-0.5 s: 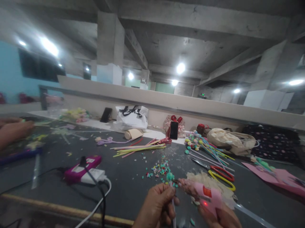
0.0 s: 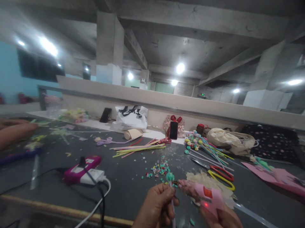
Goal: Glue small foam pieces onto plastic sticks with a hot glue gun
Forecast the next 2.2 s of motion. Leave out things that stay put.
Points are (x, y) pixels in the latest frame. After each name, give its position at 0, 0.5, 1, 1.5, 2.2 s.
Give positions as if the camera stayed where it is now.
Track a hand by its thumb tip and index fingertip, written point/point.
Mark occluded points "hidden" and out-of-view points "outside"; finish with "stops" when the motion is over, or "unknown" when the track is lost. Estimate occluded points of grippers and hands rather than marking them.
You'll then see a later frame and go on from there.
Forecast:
pink hot glue gun: hidden hidden (214, 180) (214, 189) (214, 189)
pale plastic stick with green foam top: (172, 196) (172, 198) (174, 205) (176, 210) (177, 208)
small green foam piece: (192, 222) (192, 222) (192, 222) (187, 214) (181, 202)
left hand: (174, 186)/(177, 202) (175, 185)/(176, 201) (176, 188)/(178, 204) (179, 192)/(180, 208) (180, 193)/(182, 209)

